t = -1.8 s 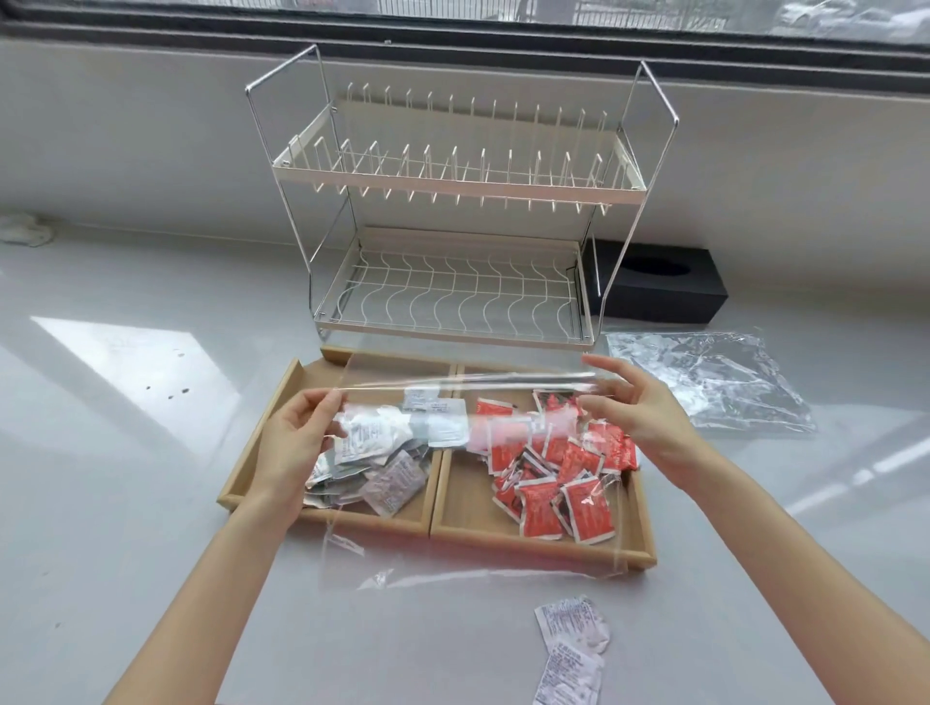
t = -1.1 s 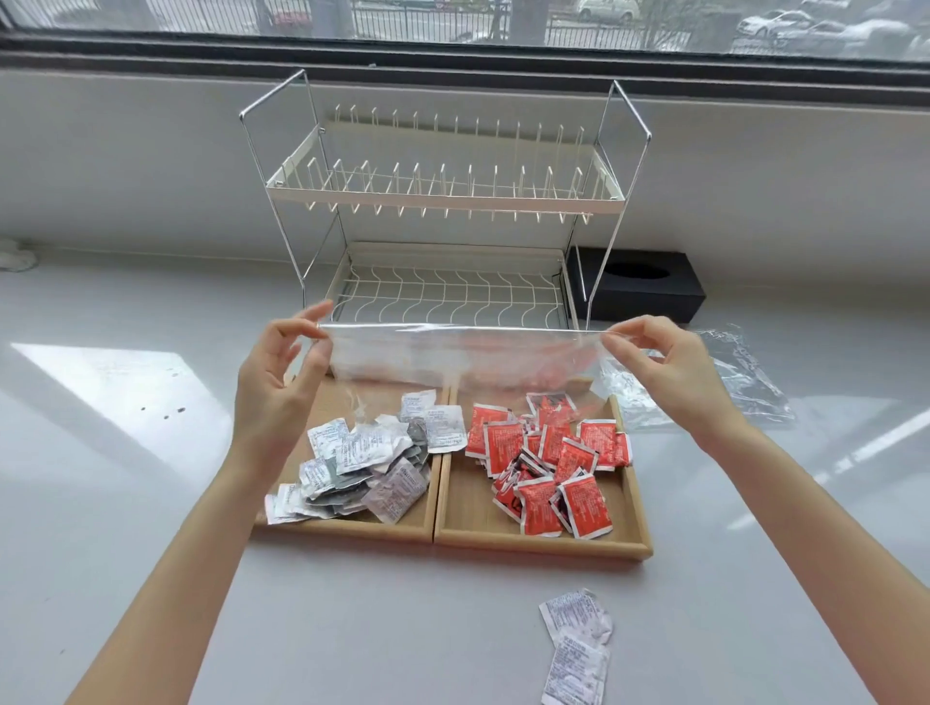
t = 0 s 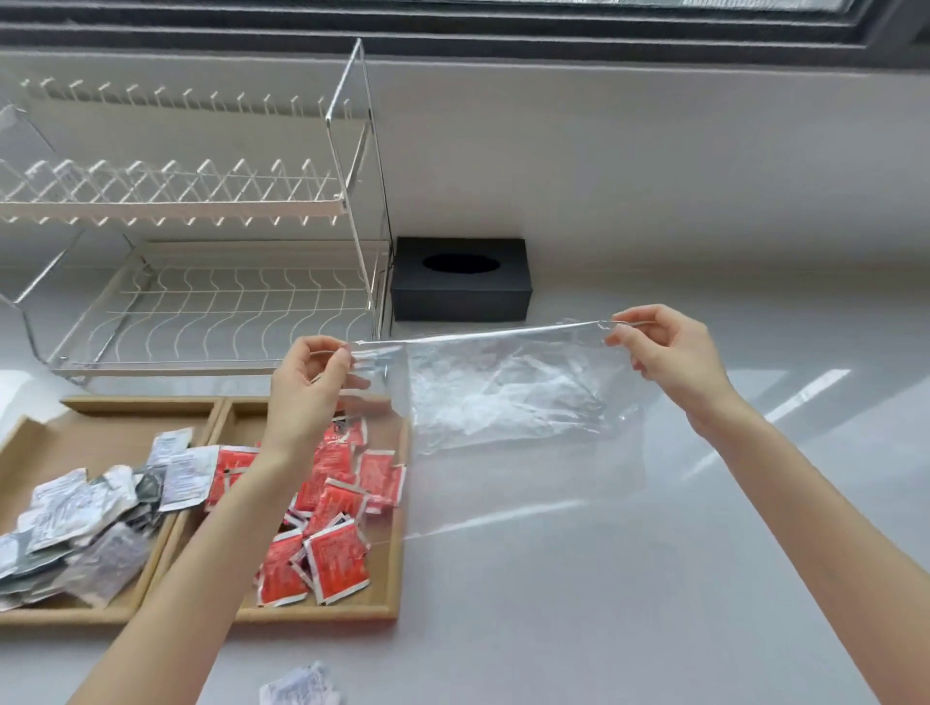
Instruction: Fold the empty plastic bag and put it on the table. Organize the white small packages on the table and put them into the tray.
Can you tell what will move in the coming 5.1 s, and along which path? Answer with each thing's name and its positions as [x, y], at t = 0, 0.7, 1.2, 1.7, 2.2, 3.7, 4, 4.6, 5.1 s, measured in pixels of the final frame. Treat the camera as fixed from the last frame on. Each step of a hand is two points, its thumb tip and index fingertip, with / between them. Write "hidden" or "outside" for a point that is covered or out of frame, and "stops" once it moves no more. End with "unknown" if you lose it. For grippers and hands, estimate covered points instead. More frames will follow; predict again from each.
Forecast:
clear plastic bag: [501, 429] [511, 396] [509, 389] stops
small white packet: [298, 688] [298, 688] [298, 688] [298, 688] [298, 688] [214, 606] [152, 542] [109, 509] [99, 472]
small white packet: outside outside outside outside outside [132, 622] [59, 551] [43, 507] [67, 471]
left hand: [345, 347]/[348, 344] [448, 360]/[409, 320] [446, 353]/[436, 322] [402, 434]/[390, 388] [265, 686]/[293, 567] [111, 610]/[129, 583] [29, 548]/[63, 508] [68, 582]/[58, 478] [118, 534]/[80, 446]
right hand: [615, 326]/[613, 322] [583, 338]/[584, 322] [580, 337]/[581, 304] [509, 445]/[505, 390] [337, 628]/[329, 565] [213, 591]/[209, 576] [152, 539]/[161, 514] [99, 529]/[130, 456] [81, 517]/[120, 439]

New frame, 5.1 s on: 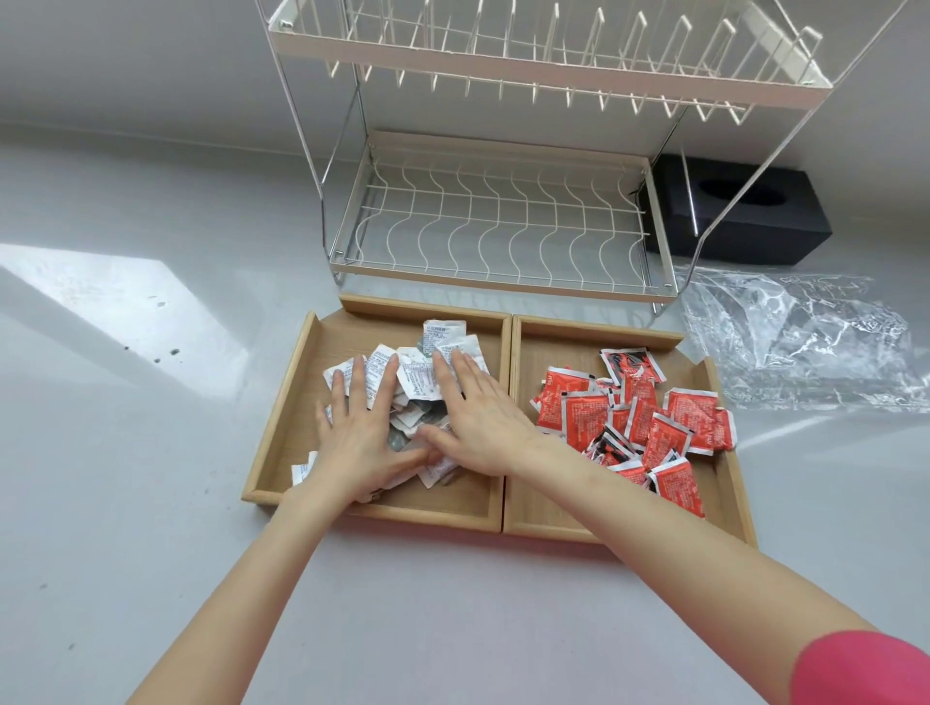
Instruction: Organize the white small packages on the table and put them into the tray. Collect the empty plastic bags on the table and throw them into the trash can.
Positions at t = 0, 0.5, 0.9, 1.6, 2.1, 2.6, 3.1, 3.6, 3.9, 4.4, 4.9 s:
clear plastic bag: [801, 339] [801, 339] [801, 339] [801, 339] [801, 339] [801, 339] [801, 333] [852, 348] [919, 392] outside outside
clear plastic bag: [806, 345] [806, 345] [806, 345] [806, 345] [806, 345] [806, 345] [798, 339] [843, 355] [908, 398] [911, 548] outside
left hand: [443, 441]/[388, 348] [426, 452]/[364, 368] [433, 448]/[375, 356] [583, 413]/[554, 347] [787, 395]/[744, 365] [837, 382]/[833, 394] [803, 354]/[808, 359] [836, 346]/[851, 350] [870, 358]/[876, 354] [865, 532]/[809, 479] outside
right hand: [419, 421]/[435, 346] [418, 441]/[419, 364] [450, 441]/[445, 370] [642, 431]/[650, 358] [838, 407]/[839, 342] [829, 297]/[823, 256] [781, 309]/[771, 269] [848, 315]/[862, 300] outside/[914, 326] outside outside

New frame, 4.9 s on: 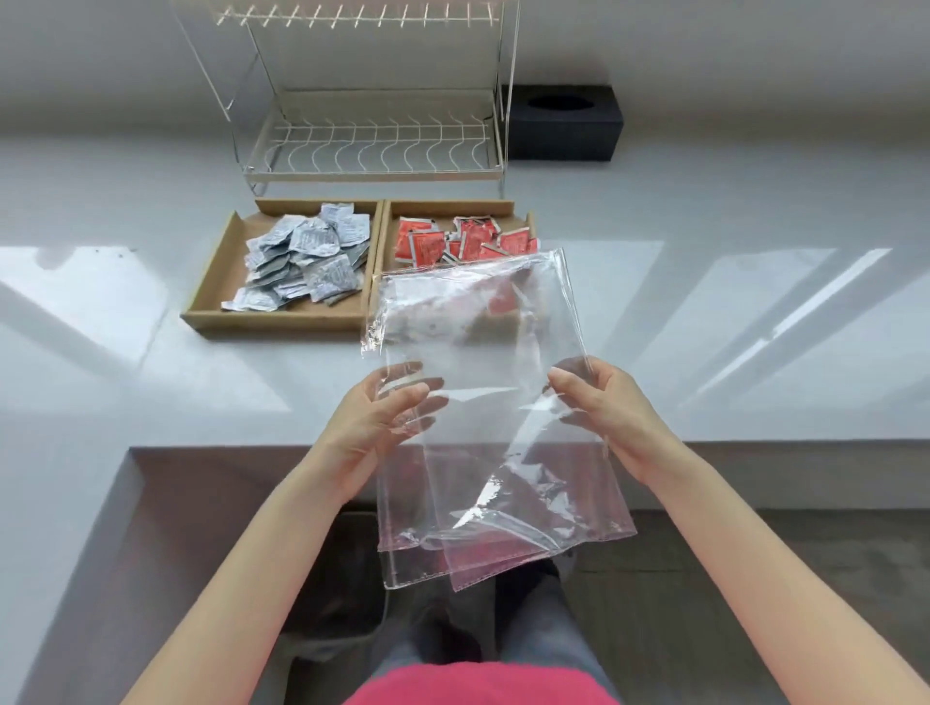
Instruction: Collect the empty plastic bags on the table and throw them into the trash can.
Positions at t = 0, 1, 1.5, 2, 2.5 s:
clear plastic bag: [491, 414] [380, 580] [289, 643] [328, 629] [347, 605]
clear plastic bag: [482, 422] [370, 591] [280, 650] [320, 636] [341, 610]
left hand: [428, 388]/[424, 362] [306, 567]/[306, 555] [225, 618]/[218, 603] [277, 608]/[265, 587] [308, 594]/[294, 586]
right hand: [546, 370]/[548, 373] [424, 516]/[424, 523] [334, 581]/[346, 583] [362, 583]/[375, 577] [371, 568]/[383, 559]

